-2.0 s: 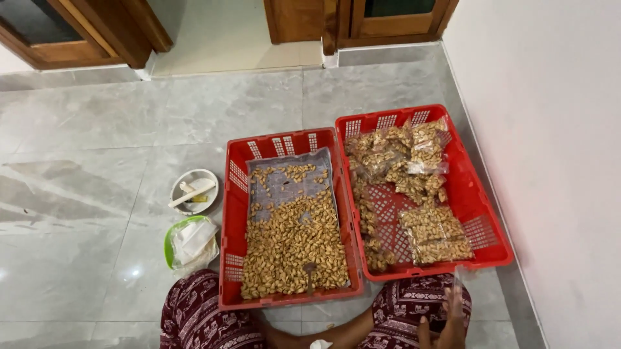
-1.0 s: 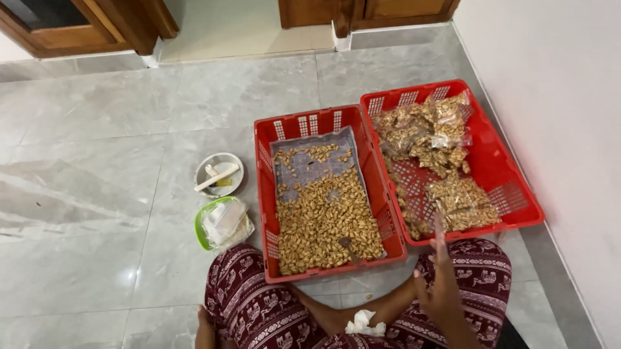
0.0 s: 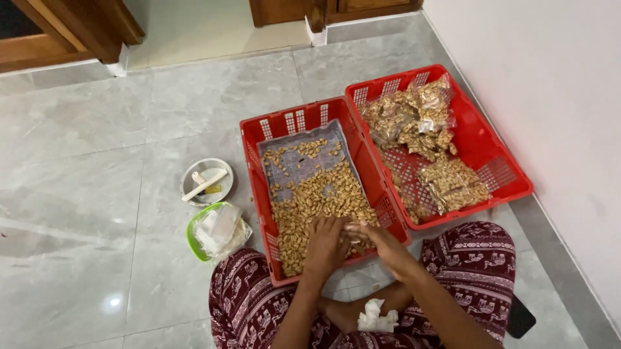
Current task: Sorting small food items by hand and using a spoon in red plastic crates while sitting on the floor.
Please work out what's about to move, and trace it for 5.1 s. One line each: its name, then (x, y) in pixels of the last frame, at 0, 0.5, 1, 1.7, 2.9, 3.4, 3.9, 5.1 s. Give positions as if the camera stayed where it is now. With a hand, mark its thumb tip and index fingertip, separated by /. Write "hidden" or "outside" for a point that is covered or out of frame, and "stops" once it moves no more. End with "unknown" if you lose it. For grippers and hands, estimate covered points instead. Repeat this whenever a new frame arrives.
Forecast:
small clear plastic bag: (353, 229) (350, 231) (344, 231) (340, 230) (339, 230) (339, 229) (341, 228) (323, 232)
metal spoon: (359, 238) (359, 238) (359, 238) hidden (306, 153) hidden hidden (367, 227)
left hand: (347, 241)/(350, 222) (351, 242)/(351, 224) (351, 240)/(349, 219) (352, 234)/(343, 216) (349, 235)/(345, 218) (348, 235)/(346, 218) (348, 234)/(347, 218) (335, 234)/(328, 219)
right hand: (362, 223)/(349, 229) (360, 225)/(359, 253) (355, 222)/(345, 228) (360, 242)/(360, 233) (326, 170)/(316, 157) (313, 156)/(306, 145) (310, 185)/(319, 188) (382, 238)/(376, 228)

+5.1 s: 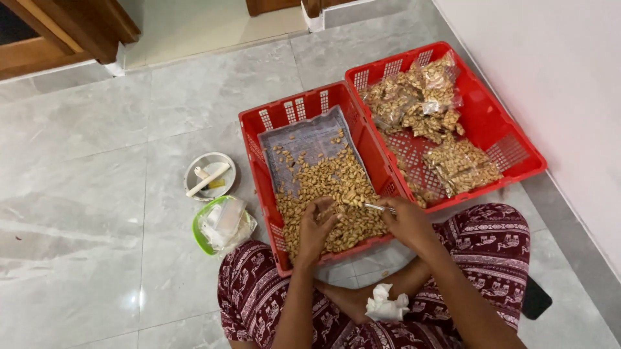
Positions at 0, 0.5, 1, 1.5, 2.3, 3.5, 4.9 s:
metal spoon: (371, 206) (363, 203) (355, 199) (359, 214) (364, 231) (360, 193) (362, 194)
left hand: (339, 215)/(331, 201) (349, 220)/(339, 208) (351, 220)/(340, 207) (348, 220)/(341, 210) (351, 223)/(343, 211) (348, 221)/(339, 206) (347, 219)/(339, 208)
right hand: (386, 216)/(380, 207) (382, 211)/(372, 202) (383, 207)/(370, 202) (379, 215)/(369, 211) (373, 232)/(370, 236) (384, 201)/(376, 195) (386, 201)/(377, 194)

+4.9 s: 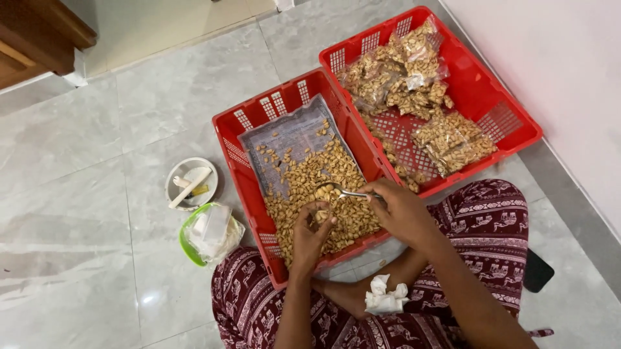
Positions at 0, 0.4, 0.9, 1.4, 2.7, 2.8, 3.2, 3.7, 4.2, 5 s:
small clear plastic bag: (322, 215) (321, 214) (317, 209) (318, 211) (333, 223) (333, 223) (333, 222) (335, 212) (330, 209) (326, 208)
metal spoon: (347, 193) (345, 194) (374, 212) (368, 210) (335, 206) (333, 201) (333, 199) (358, 180) (357, 186) (348, 186)
left hand: (336, 219)/(326, 207) (333, 218)/(327, 204) (323, 214)/(317, 194) (330, 218)/(326, 200) (346, 239)/(342, 217) (347, 240)/(342, 215) (348, 239)/(342, 216) (342, 228)/(331, 208) (334, 222)/(326, 200) (328, 217)/(324, 203)
right hand: (373, 199)/(364, 191) (372, 199)/(363, 191) (395, 211)/(388, 215) (389, 211)/(385, 215) (338, 193)/(331, 194) (335, 186)/(327, 188) (332, 184)/(327, 191) (365, 164)/(357, 167) (369, 170)/(360, 171) (375, 166)/(363, 174)

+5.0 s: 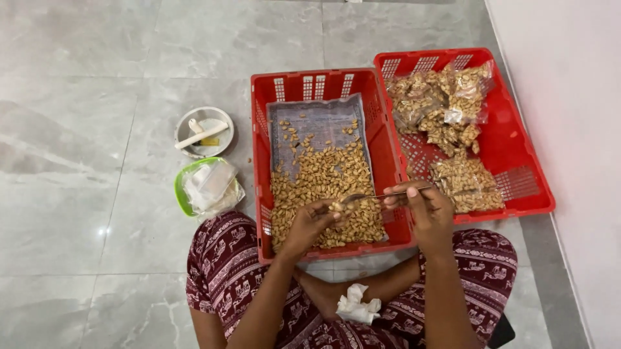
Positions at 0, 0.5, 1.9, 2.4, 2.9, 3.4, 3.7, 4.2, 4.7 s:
metal spoon: (378, 196) (374, 192) (373, 198) (369, 199) (367, 201) (371, 196) (366, 200) (371, 203) (375, 200)
right hand: (413, 186)/(396, 189) (407, 181)/(390, 187) (406, 185)/(389, 191) (398, 189)/(382, 193) (391, 194)/(376, 196) (397, 191)/(381, 194) (388, 196)/(374, 200) (386, 202)/(376, 207) (394, 198)/(382, 202)

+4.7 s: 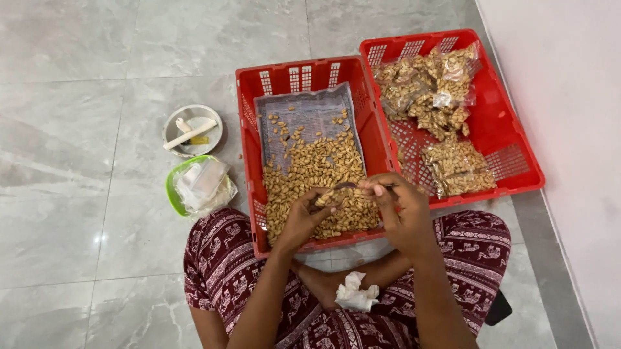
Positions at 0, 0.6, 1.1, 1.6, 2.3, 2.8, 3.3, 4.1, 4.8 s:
small clear plastic bag: (328, 199) (328, 203) (328, 200) (315, 193) (332, 191) (332, 196) (334, 206) (334, 212) (330, 214)
metal spoon: (361, 187) (360, 189) (365, 186) (357, 205) (388, 228) stops
left hand: (333, 211)/(330, 194) (337, 215)/(333, 195) (335, 212)/(331, 191) (310, 190)/(313, 184) (326, 201)/(328, 179) (330, 207)/(326, 187) (337, 211)/(332, 202) (330, 207)/(329, 210) (325, 206)/(326, 208)
right hand: (378, 184)/(367, 188) (385, 177)/(372, 182) (384, 180)/(371, 182) (365, 216)/(358, 210) (328, 206)/(336, 176) (344, 206)/(336, 186) (341, 202)/(336, 197) (336, 207)/(338, 194) (330, 220)/(328, 225)

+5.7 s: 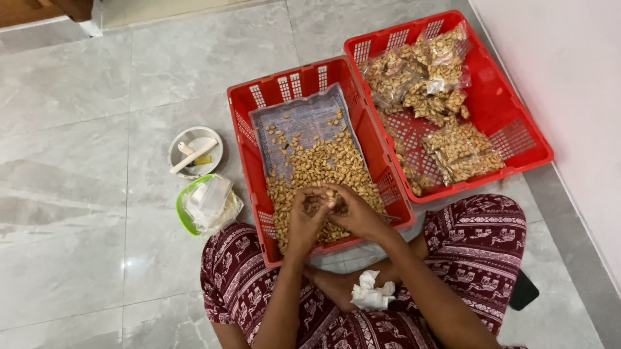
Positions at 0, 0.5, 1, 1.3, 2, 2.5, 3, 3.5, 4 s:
small clear plastic bag: (327, 199) (327, 199) (331, 194) (333, 197) (338, 199) (336, 209) (335, 203) (335, 208) (338, 211)
left hand: (330, 201)/(321, 194) (314, 202)/(319, 191) (325, 206)/(325, 199) (327, 206)/(327, 199) (332, 209)/(331, 200) (332, 208)/(332, 200) (331, 211)/(329, 201) (331, 203)/(332, 202) (333, 206)/(332, 205)
right hand: (327, 217)/(325, 186) (332, 211)/(329, 189) (335, 200)/(335, 185) (337, 195)/(336, 189) (343, 190)/(344, 183) (343, 191)/(340, 177) (341, 193)/(334, 189) (335, 201)/(335, 193) (339, 204)/(338, 198)

